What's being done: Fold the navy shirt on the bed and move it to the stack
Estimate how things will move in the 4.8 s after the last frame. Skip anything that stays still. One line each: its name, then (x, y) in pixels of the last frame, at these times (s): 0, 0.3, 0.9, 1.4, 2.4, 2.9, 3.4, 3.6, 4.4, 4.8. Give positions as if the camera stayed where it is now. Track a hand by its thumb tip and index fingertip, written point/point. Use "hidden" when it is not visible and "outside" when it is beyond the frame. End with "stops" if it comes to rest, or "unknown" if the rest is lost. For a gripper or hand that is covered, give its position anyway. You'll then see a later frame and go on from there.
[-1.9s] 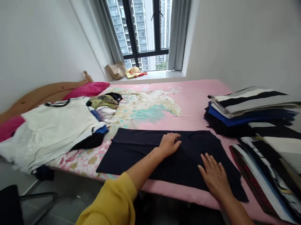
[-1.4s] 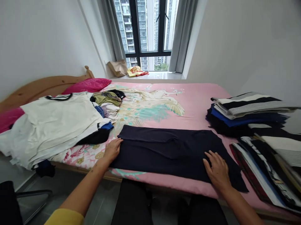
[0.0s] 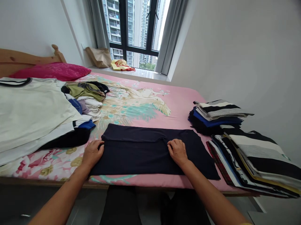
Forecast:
navy shirt: (153, 151) (153, 152) (149, 151) (160, 153) (164, 151) (165, 151) (166, 153) (167, 154) (156, 153) (163, 154)
left hand: (103, 145)/(104, 143) (103, 145)/(103, 143) (101, 144)/(101, 141) (100, 146)/(98, 147) (95, 154)/(94, 156) (96, 153)/(94, 157) unknown
right hand: (169, 145)/(168, 144) (166, 142)/(165, 141) (161, 149)/(163, 140) (168, 147)/(170, 141) (102, 141)/(102, 139) (106, 147)/(100, 142) (114, 156)/(111, 150) (135, 165)/(133, 161) (163, 179)/(159, 180) (167, 186)/(162, 186)

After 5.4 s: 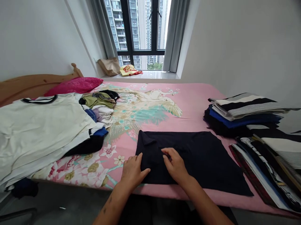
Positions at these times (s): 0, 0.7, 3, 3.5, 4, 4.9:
navy shirt: (190, 159) (185, 158) (212, 153) (211, 153) (214, 152) (210, 154)
left hand: (149, 168)/(144, 154) (145, 188)/(151, 174) (224, 151)/(217, 142) (227, 152)/(221, 143) (227, 153)/(221, 144) (241, 183)/(239, 165)
right hand: (166, 157)/(162, 151) (150, 145)/(147, 140) unknown

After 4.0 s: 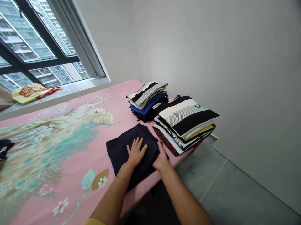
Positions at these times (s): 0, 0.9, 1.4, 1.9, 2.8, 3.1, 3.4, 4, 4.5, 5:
navy shirt: (134, 153) (133, 157) (132, 165) (121, 192) (122, 195) (121, 197) (119, 202) outside (117, 191) (116, 190)
left hand: (145, 145)/(143, 138) (159, 165)/(154, 150) (151, 181)/(153, 163) (76, 219)/(98, 190) outside outside outside outside outside (64, 191)/(73, 182)
right hand: (153, 143)/(149, 141) (158, 154)/(160, 157) unknown

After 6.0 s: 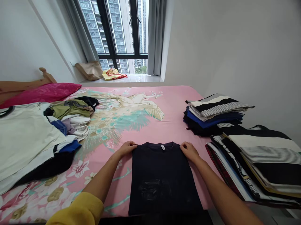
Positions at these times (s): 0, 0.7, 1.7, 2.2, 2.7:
navy shirt: (162, 178) (160, 177) (164, 176) (162, 173) (259, 180)
left hand: (137, 145)/(135, 148) (141, 153)/(141, 147) (144, 183)/(143, 182) (146, 171)/(149, 170) unknown
right hand: (181, 146)/(181, 147) (175, 156)/(176, 149) (189, 179)/(196, 186) (189, 173)/(188, 172) outside

